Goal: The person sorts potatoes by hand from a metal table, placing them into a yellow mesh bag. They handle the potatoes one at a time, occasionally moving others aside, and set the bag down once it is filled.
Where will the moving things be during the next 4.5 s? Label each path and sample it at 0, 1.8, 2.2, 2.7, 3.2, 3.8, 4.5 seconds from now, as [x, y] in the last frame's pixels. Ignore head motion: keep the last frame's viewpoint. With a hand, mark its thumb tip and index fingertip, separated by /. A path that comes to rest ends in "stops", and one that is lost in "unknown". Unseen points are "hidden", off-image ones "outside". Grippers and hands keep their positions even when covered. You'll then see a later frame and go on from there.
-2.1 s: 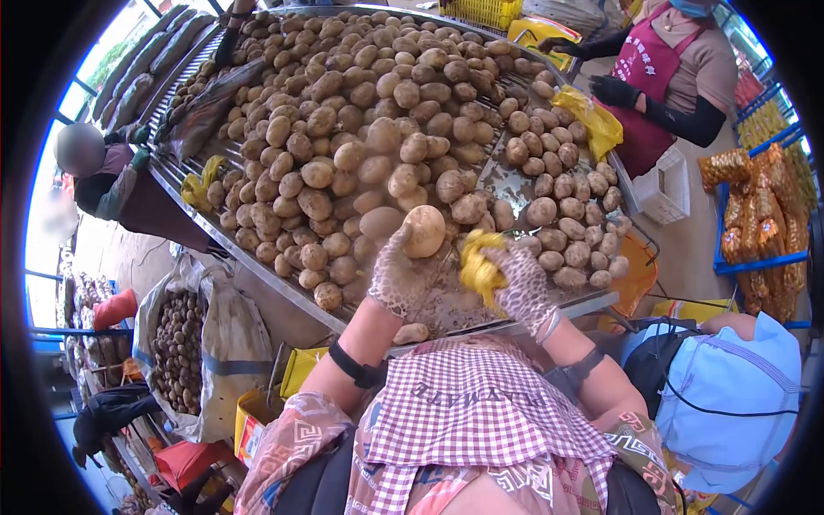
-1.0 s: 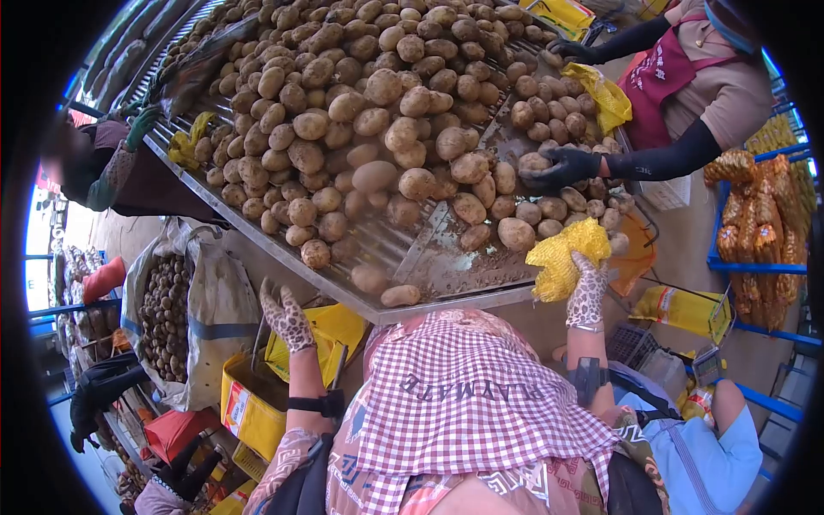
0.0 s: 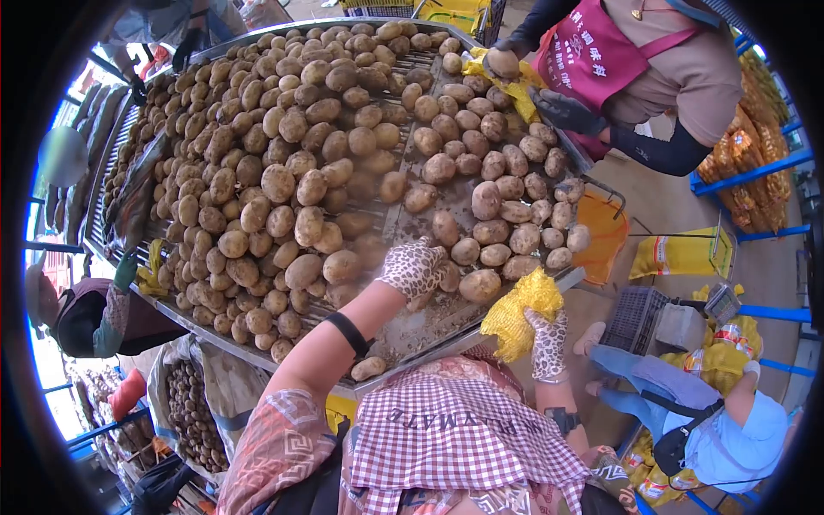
yellow mesh bag: [520, 313] [411, 286] [373, 269] [392, 274] [444, 258] [437, 276] [424, 268]
oblong brown potato: [420, 291] [394, 253] [384, 257] [372, 261] [369, 275] [406, 276] [357, 281]
left hand: [438, 264]/[435, 234] [375, 237]/[408, 234] [357, 229]/[387, 220] [343, 236]/[371, 225] [330, 251]/[365, 250] [380, 272]/[400, 267] [324, 273]/[370, 260]
right hand: [525, 309]/[539, 290] [442, 307]/[409, 282] [411, 282]/[380, 246] [419, 291]/[391, 263] [445, 262]/[440, 226] [434, 284]/[422, 249] [431, 274]/[419, 239]

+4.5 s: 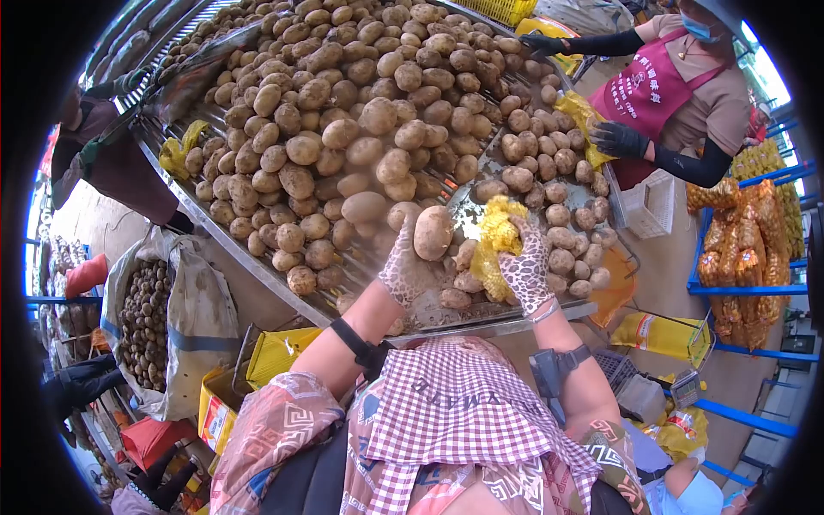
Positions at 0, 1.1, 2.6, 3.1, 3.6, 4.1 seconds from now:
yellow mesh bag: [496, 245] [438, 282] [509, 267] [511, 278] [464, 276] [476, 239]
oblong brown potato: [433, 232] [406, 223] hidden hidden hidden hidden
smooth oval potato: [364, 207] [364, 207] [364, 207] [373, 220] [398, 215] [416, 222]
left hand: [404, 211]/[453, 218] [387, 204]/[415, 203] [275, 317]/[255, 306] [368, 212]/[371, 200] [383, 197]/[414, 195] [397, 198]/[436, 200]
right hand: [498, 253]/[503, 218] [456, 289]/[449, 254] [524, 257]/[511, 251] [521, 268]/[521, 257] [467, 285]/[458, 247] [471, 264]/[477, 220]

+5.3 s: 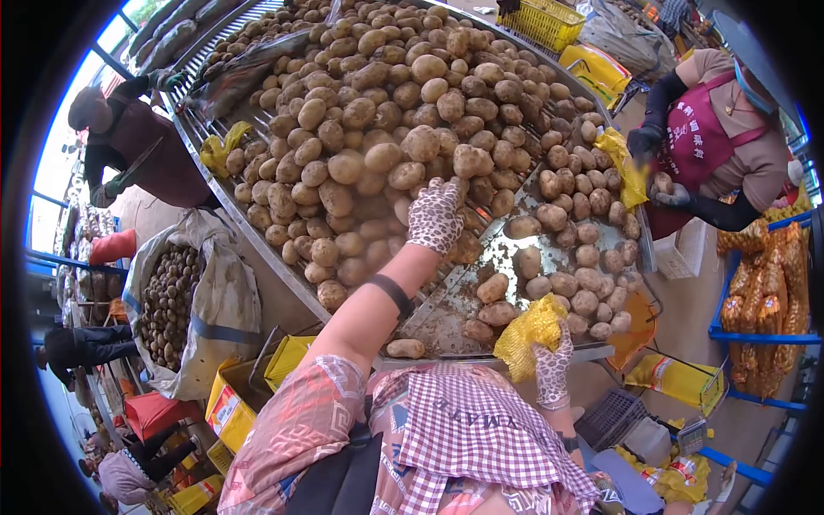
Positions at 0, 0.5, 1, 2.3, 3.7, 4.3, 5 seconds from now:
yellow mesh bag: [529, 335] [538, 317] [553, 276] [472, 288] [470, 236] [435, 262] [415, 297]
pale mottled potato: [451, 189] [496, 251] [486, 249] [455, 250] [438, 251] [419, 258] [394, 268]
left hand: [464, 215]/[456, 180] [477, 232]/[508, 243] [469, 233]/[491, 233] [437, 230]/[469, 231] [416, 228]/[447, 226] [410, 235]/[446, 227] [370, 254]/[398, 252]
right hand: [531, 340]/[551, 316] [544, 315]/[560, 297] [546, 283]/[565, 252] [484, 310]/[476, 272] [483, 264]/[479, 216] [456, 296]/[434, 254] [442, 317]/[420, 297]

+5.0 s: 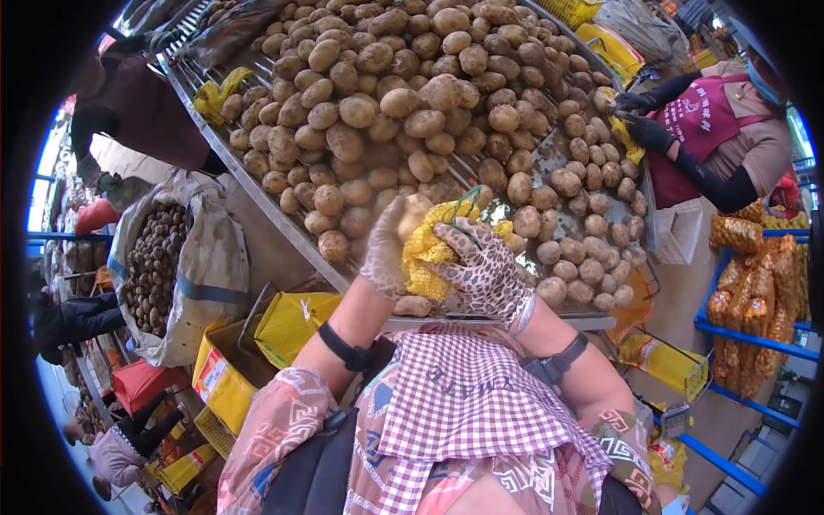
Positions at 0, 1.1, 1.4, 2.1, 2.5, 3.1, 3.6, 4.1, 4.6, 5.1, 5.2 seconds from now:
yellow mesh bag: [435, 248] [563, 306] [565, 297] [558, 258] [564, 252] [560, 234] [505, 228] [496, 238] [490, 205] [457, 220] [489, 224]
round muddy potato: hidden [461, 229] [482, 229] [510, 246] [502, 240] [485, 235] [476, 238] [468, 240] [462, 242] [464, 237] [465, 236]
left hand: [388, 199]/[417, 200] [464, 242]/[466, 209] [461, 204]/[499, 212] [512, 255]/[510, 227] [490, 226]/[515, 217] [466, 211]/[498, 221] [465, 213]/[488, 212] [462, 212]/[485, 219] [448, 202]/[478, 211] [451, 198]/[483, 206] [450, 204]/[482, 215]
right hand: [462, 272]/[442, 248] [565, 311]/[588, 293] [573, 299]/[592, 283] [551, 287]/[573, 247] [561, 259]/[581, 231] [548, 244]/[564, 219] [517, 256]/[519, 225] [508, 259]/[505, 228] [497, 239]/[508, 196] [474, 235]/[486, 201] [492, 227]/[503, 204]

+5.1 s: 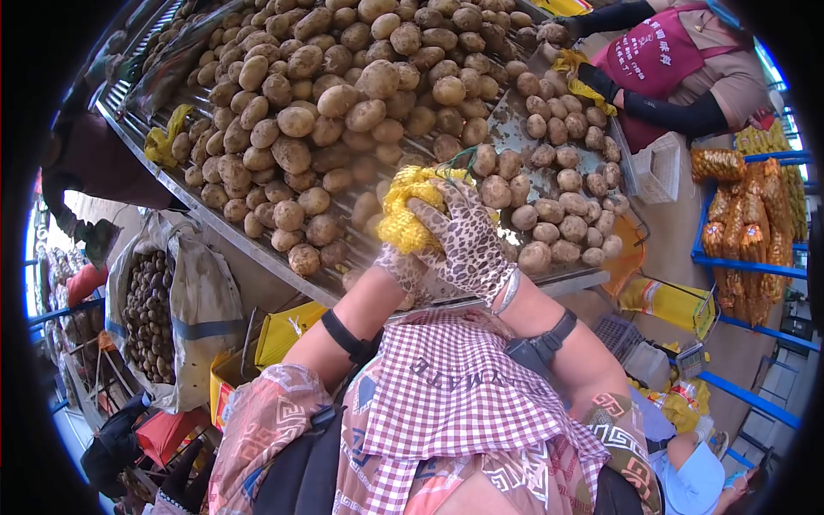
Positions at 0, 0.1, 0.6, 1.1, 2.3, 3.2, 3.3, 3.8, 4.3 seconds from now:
yellow mesh bag: [412, 210] [450, 204] [470, 197] [422, 182] [517, 196] [548, 206] [544, 206] [564, 236] [574, 238]
round muddy potato: [428, 224] [428, 223] [419, 223] hidden [367, 255] hidden hidden hidden hidden
left hand: [405, 187]/[440, 187] [405, 193]/[441, 196] [395, 193]/[432, 199] [406, 187]/[443, 192] [341, 231]/[375, 233] [322, 282]/[293, 265] [451, 271]/[433, 223] [557, 252]/[554, 229] [475, 237]/[452, 200]
right hand: [433, 221]/[438, 183] [453, 207]/[461, 180] [467, 181]/[477, 164] [436, 194]/[456, 151] [524, 181]/[529, 174] [559, 211]/[572, 188] [550, 210]/[567, 188] [590, 252]/[584, 227] [586, 240]/[576, 228]

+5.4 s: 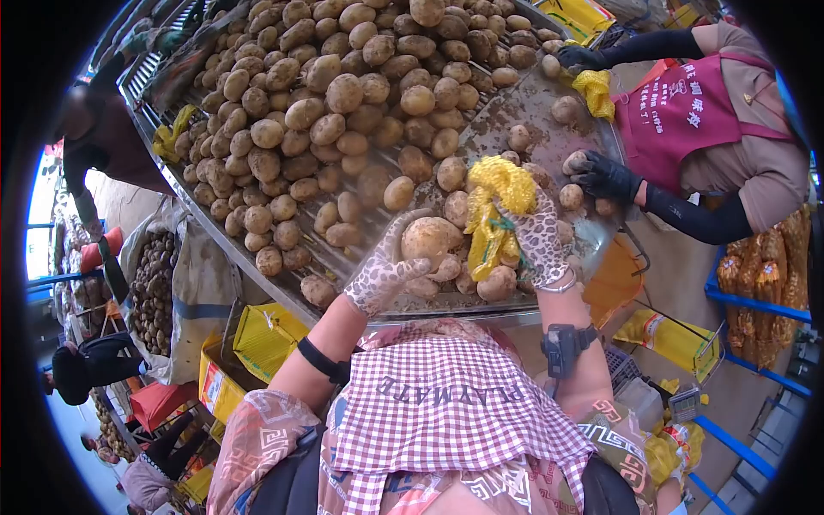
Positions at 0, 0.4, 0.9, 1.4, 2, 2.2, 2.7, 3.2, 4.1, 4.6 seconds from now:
yellow mesh bag: [497, 209] [494, 215] [480, 210] [471, 200] [458, 219] [508, 229] [425, 249] [515, 247] [497, 233] [474, 223]
large oblong muddy potato: [430, 239] [425, 238] [421, 234] [412, 229] [418, 240] [408, 242] [382, 225] [387, 236] [412, 206] [410, 211]
left hand: [433, 260]/[432, 212] [406, 227]/[435, 210] [394, 209]/[440, 216] [387, 201]/[428, 199] [396, 209]/[432, 212] [388, 216]/[425, 226] [392, 229]/[384, 201] [368, 214]/[396, 212] [377, 193]/[421, 189] [381, 201]/[413, 187]
right hand: [480, 213]/[492, 183] [495, 200]/[491, 191] [478, 205]/[480, 191] [464, 210]/[474, 186] [446, 241]/[460, 211] [496, 230]/[513, 216] [421, 244]/[421, 239] [529, 242]/[520, 230] [500, 234]/[499, 224] [452, 246]/[480, 210]

